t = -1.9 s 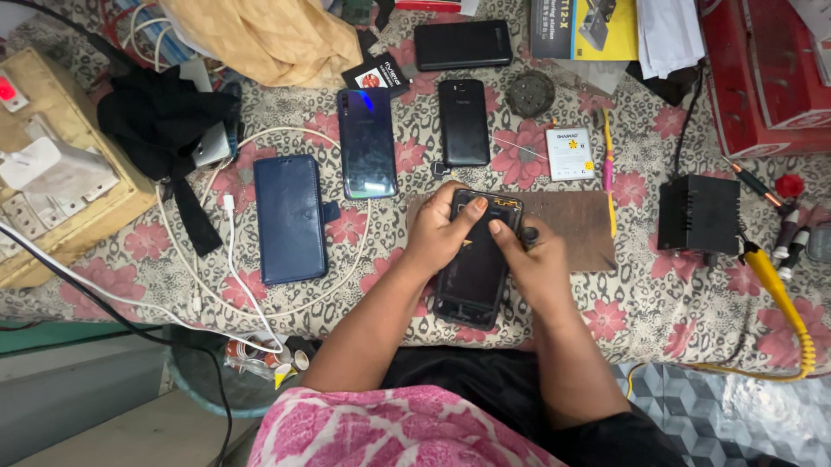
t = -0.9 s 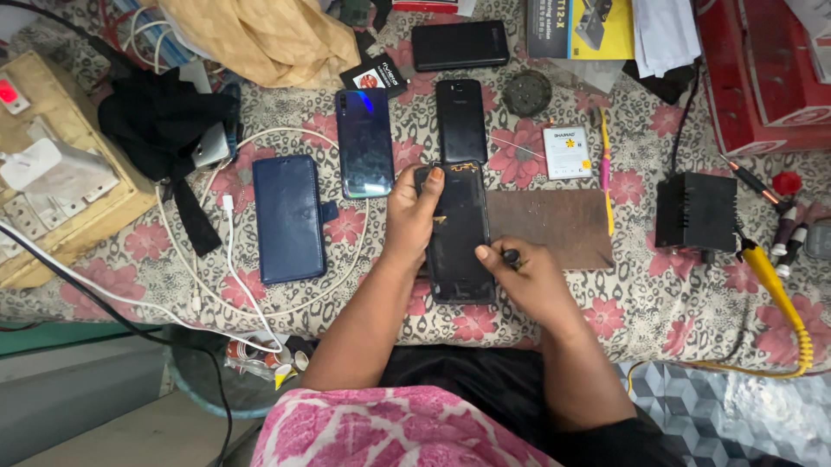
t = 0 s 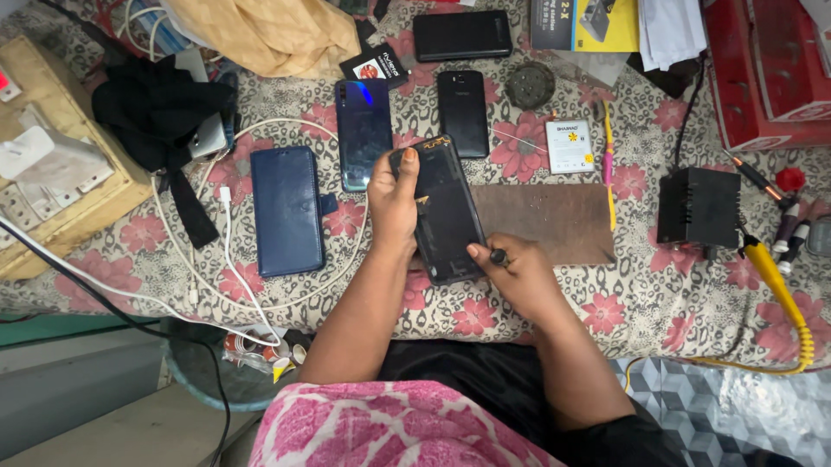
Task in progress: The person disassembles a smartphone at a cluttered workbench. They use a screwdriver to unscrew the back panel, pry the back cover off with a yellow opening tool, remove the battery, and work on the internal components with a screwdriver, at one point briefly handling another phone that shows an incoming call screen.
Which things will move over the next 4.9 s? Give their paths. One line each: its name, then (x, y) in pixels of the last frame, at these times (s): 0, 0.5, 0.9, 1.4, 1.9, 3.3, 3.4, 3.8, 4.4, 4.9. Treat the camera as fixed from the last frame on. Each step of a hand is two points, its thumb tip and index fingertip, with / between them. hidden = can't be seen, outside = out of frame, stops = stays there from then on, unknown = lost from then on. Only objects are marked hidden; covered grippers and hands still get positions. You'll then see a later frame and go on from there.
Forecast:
opened black smartphone: (441, 210) (441, 205) (452, 198) (457, 192) (449, 190) (457, 193) (465, 192) (463, 189) stops
small black-capped screwdriver: (499, 257) (495, 255) (522, 240) (522, 239) (521, 243) (520, 246) (523, 246) (512, 248) hidden hidden
left hand: (409, 147)/(415, 153) (402, 141)/(408, 147) (402, 136)/(404, 146) (399, 139)/(401, 144) (394, 138)/(395, 142) (411, 156)/(451, 137) (433, 182)/(461, 140) (436, 191)/(460, 136) (429, 171)/(470, 156) (428, 161)/(483, 163)
right hand: (471, 250)/(485, 260) (465, 253)/(475, 260) (481, 236)/(487, 242) (476, 238)/(480, 237) (492, 230)/(487, 241) (474, 246)/(485, 211) (478, 247)/(488, 208) (474, 248)/(486, 207) (451, 269)/(467, 230) (459, 267)/(454, 230)

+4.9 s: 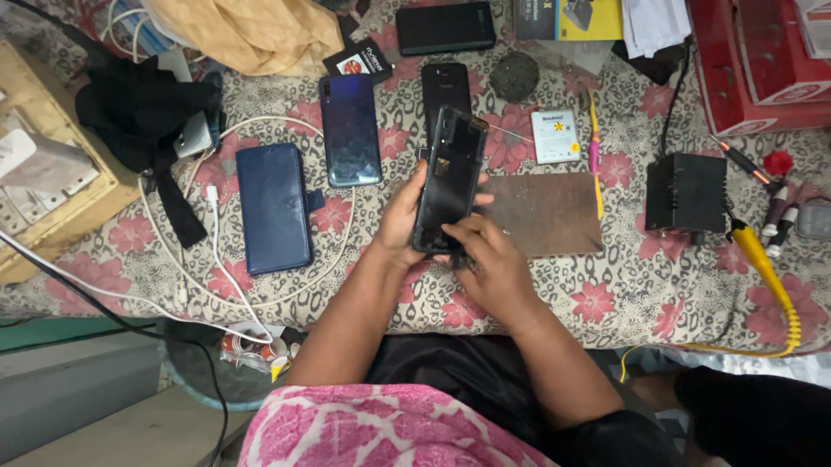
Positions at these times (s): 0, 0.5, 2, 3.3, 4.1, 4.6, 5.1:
opened black smartphone: (449, 180) (437, 179) (449, 216) (454, 220) (462, 220) (463, 219) (458, 212)
black phone midframe: hidden hidden (602, 117) (633, 113) stops
small black-capped screwdriver: hidden hidden hidden hidden (509, 118) (506, 114) (546, 214)
thin white antenna cable: (506, 132) (506, 132) (506, 132) (506, 132) (485, 113) (477, 108) (496, 222)
left hand: (419, 157)/(474, 158) (408, 150)/(465, 152) (425, 186)/(442, 184) (432, 203)/(421, 174) (442, 205)/(439, 190) (444, 206)/(438, 186) (478, 223)/(478, 210)
right hand: (453, 262)/(446, 224) (448, 256)/(435, 223) (576, 182)/(590, 148) (549, 142)/(550, 130) (501, 128)/(520, 119) (512, 129)/(524, 115) (513, 221)/(513, 216)

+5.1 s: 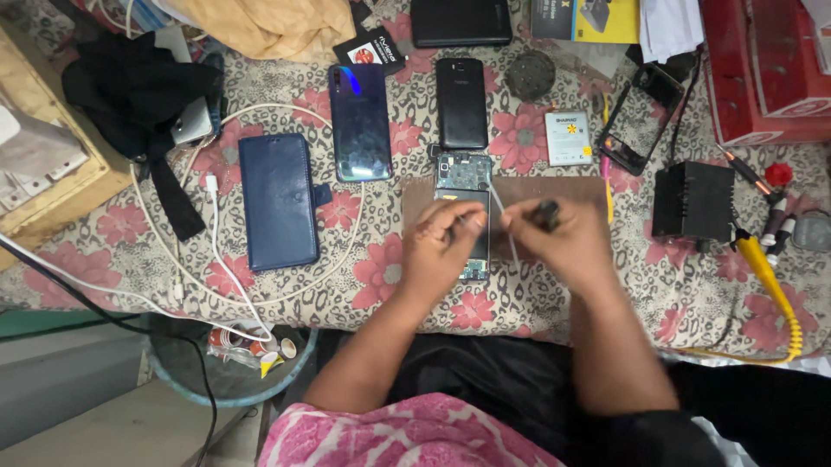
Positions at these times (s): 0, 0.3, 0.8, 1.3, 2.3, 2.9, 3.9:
opened black smartphone: (462, 208) (462, 208) (462, 208) (462, 208) (470, 212) (479, 220) (480, 220)
small black-capped screwdriver: (545, 214) (527, 245) (548, 238) (542, 237) (537, 197) (530, 194) (539, 195)
thin white antenna cable: (505, 223) (489, 237) (485, 248) (489, 255) (526, 241) hidden hidden
left hand: (479, 221)/(479, 208) (483, 231)/(485, 225) (480, 242)/(486, 233) (493, 247)/(491, 237) (495, 232)/(490, 217) (464, 215)/(461, 205) (462, 222)/(458, 192)
right hand: (512, 220)/(512, 215) (493, 249)/(494, 239) (509, 227)/(512, 214) (508, 228)/(510, 211) (514, 198)/(522, 187) stops

